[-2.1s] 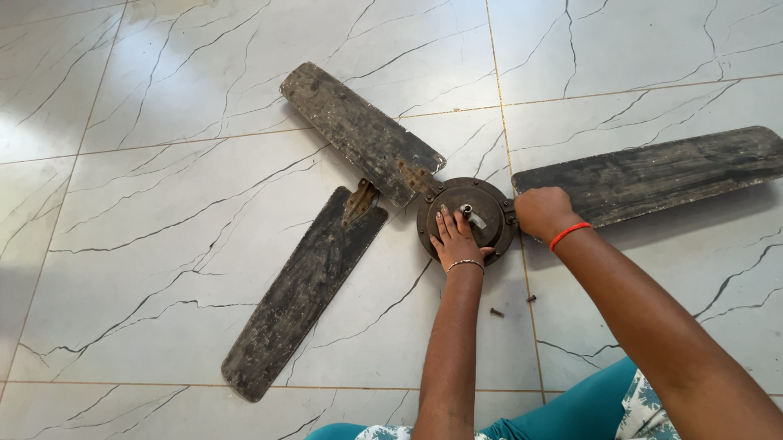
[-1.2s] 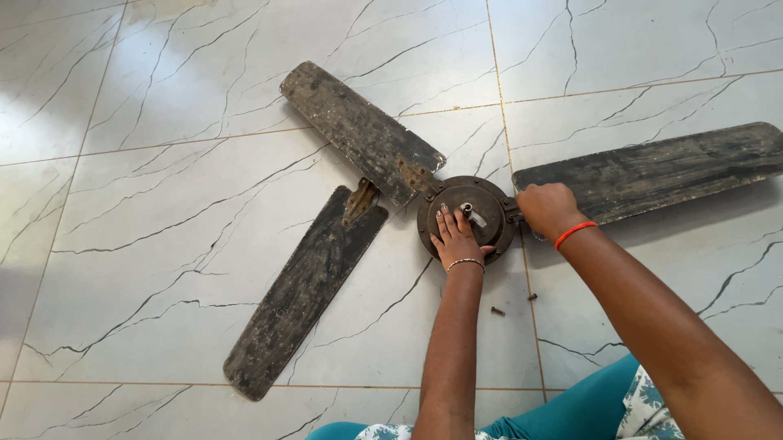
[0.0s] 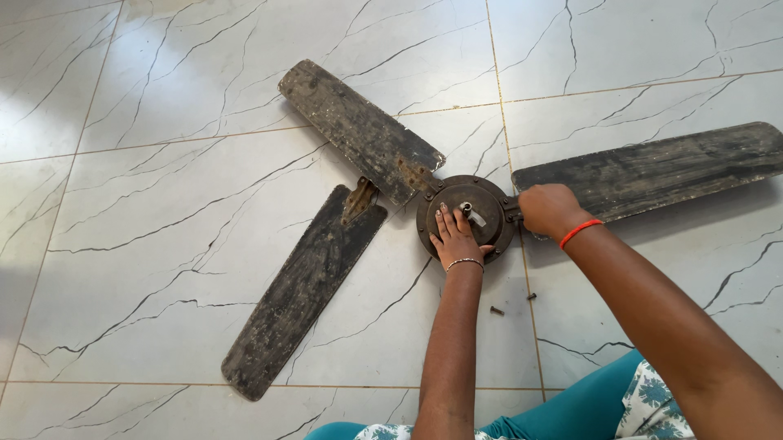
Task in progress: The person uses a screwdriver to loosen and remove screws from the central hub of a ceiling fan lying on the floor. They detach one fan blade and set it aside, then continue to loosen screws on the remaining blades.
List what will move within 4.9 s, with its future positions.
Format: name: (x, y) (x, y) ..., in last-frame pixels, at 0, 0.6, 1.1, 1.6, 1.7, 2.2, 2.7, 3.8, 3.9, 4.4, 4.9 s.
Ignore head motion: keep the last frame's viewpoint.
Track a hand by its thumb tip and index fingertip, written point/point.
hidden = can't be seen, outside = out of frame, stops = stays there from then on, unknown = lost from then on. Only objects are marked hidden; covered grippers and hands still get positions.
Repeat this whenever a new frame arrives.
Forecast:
right hand: (537, 216)/(536, 216) (521, 202)/(519, 204) (534, 205)/(530, 208) (531, 207)/(528, 211) (533, 208)/(530, 211) (522, 210)/(529, 209) (524, 210)/(524, 210) (529, 206)/(532, 201) (533, 207)/(533, 203) (532, 201)/(527, 200) (516, 196)/(524, 198)

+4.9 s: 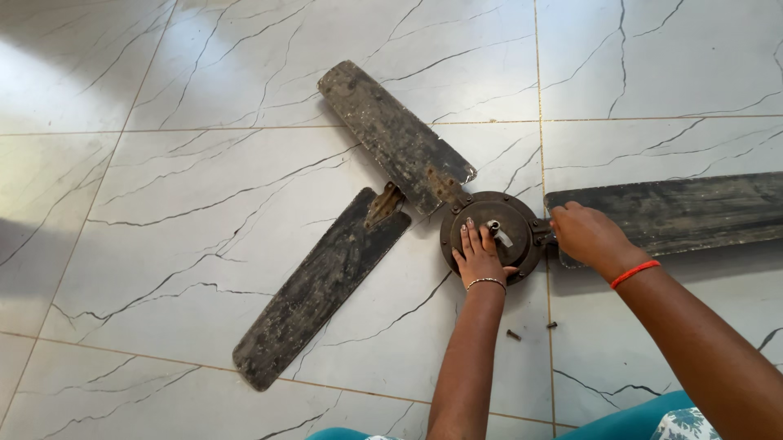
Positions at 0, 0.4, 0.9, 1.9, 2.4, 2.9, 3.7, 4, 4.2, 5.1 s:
right hand: (554, 221)/(562, 223) (561, 232)/(555, 228) (570, 230)/(556, 225) (576, 228)/(572, 227) (568, 229)/(562, 229) (583, 232)/(582, 230) (538, 229)/(534, 228) (546, 228)/(543, 224) (559, 227)/(554, 222) (565, 226)/(560, 222)

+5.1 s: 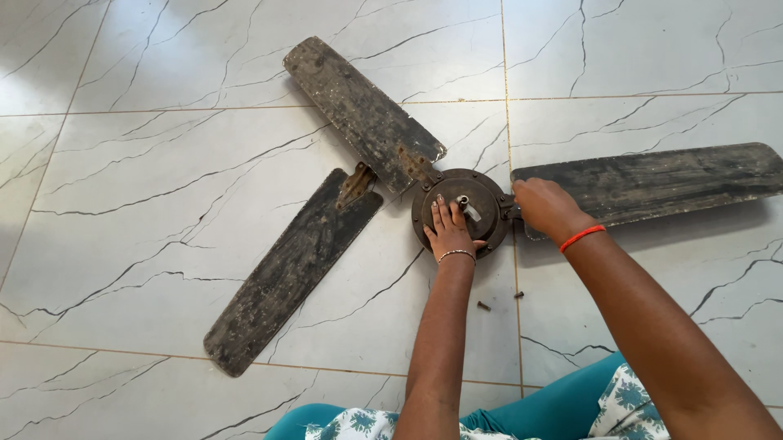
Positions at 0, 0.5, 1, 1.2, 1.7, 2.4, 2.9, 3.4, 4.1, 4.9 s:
small red-capped screwdriver: hidden hidden hidden (518, 202) (527, 193) (532, 193) (533, 194) (527, 196) stops
left hand: (486, 244)/(451, 199) (486, 244)/(451, 199) (487, 243)/(451, 199) (487, 242)/(452, 198) (487, 242)/(452, 198) (487, 244)/(450, 199) (484, 246)/(447, 201) (481, 251)/(481, 210) (477, 269)/(480, 212) (464, 255)/(480, 206)
right hand: (528, 200)/(522, 197) (527, 201)/(524, 194) (531, 199)/(516, 194) (521, 194)/(528, 193) (518, 190)/(525, 179) (531, 183)/(531, 168) (542, 193)/(528, 170) (524, 192)/(527, 183) (529, 193)/(531, 179) (529, 187)/(524, 176)

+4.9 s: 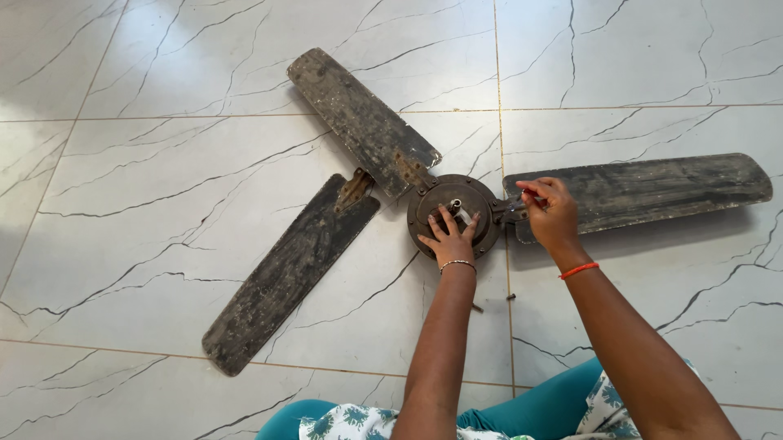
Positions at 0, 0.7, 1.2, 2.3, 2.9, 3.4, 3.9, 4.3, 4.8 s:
small red-capped screwdriver: (521, 202) (525, 203) (539, 200) (505, 216) (507, 278) (526, 189) (523, 180) stops
dark metal screw: (497, 218) (497, 216) (499, 218) (498, 217) (500, 287) stops
right hand: (523, 193)/(519, 183) (530, 199)/(523, 184) (551, 182)/(550, 165) (500, 216)/(503, 211) (500, 287)/(502, 285) (525, 184)/(524, 179) (518, 171)/(531, 167) stops

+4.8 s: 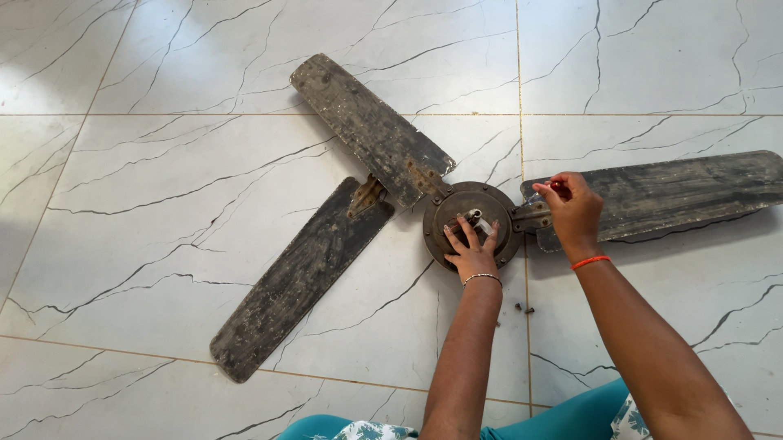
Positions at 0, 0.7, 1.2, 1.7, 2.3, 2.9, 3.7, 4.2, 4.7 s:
small red-capped screwdriver: (543, 193) (542, 193) (533, 195) (525, 193) (526, 198) (525, 202) (529, 204) stops
dusty dark fan blade: (661, 198) (661, 198) (661, 198) (667, 196) (659, 184) (607, 133) (625, 145) stops
right hand: (537, 185)/(551, 182) (533, 185)/(549, 183) (531, 179)/(545, 189) (521, 192)/(542, 203) (523, 197)/(542, 204) (524, 201)/(536, 203) (528, 204)/(539, 208) (540, 205)/(549, 209) (537, 204)/(544, 207)

